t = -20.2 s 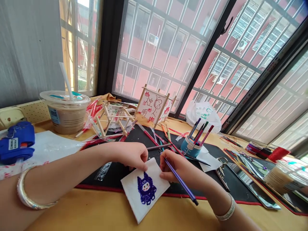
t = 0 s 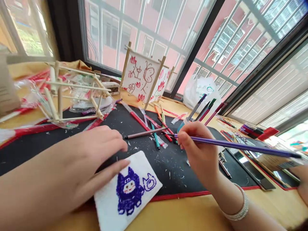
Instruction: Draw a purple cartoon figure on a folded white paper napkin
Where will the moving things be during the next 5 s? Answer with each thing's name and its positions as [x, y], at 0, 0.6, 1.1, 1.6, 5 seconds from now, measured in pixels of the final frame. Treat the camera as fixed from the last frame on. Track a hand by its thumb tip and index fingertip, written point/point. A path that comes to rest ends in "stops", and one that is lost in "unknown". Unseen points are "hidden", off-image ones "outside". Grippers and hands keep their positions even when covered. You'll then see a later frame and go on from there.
folded white paper napkin: [128, 191] [131, 184] [128, 183] [129, 186] hidden
purple marker pen: [238, 146] [162, 126] [148, 121] stops
dark brown marker pen: [146, 133] [146, 133] [146, 133] [146, 133] [204, 152]
left hand: [129, 169]/[123, 160] [130, 159]/[125, 155] [131, 163]/[127, 158] [133, 166]/[130, 159] unknown
right hand: [178, 130]/[182, 141] [171, 127]/[173, 130] [165, 121]/[166, 118] [157, 131]/[158, 127] [144, 177]/[169, 178]

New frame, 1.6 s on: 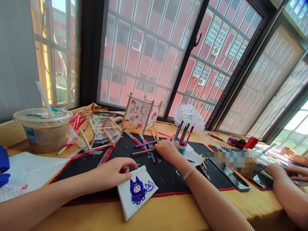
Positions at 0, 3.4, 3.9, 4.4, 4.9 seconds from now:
dark brown marker pen: [143, 151] [178, 159] [177, 158] [187, 160] [182, 138]
right hand: [154, 151]/[154, 148] [146, 182]/[161, 180] [147, 179]/[161, 179] [161, 147]/[164, 147] [164, 141]/[166, 146]

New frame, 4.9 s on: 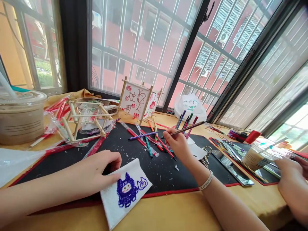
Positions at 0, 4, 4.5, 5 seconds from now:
folded white paper napkin: [125, 191] hidden hidden [118, 190]
dark brown marker pen: [184, 130] [149, 139] stops
red marker pen: [165, 147] [160, 159] [159, 161] [186, 143]
right hand: [163, 132]/[165, 138] [137, 174]/[152, 177] [136, 177]/[151, 178] [153, 139]/[159, 149]

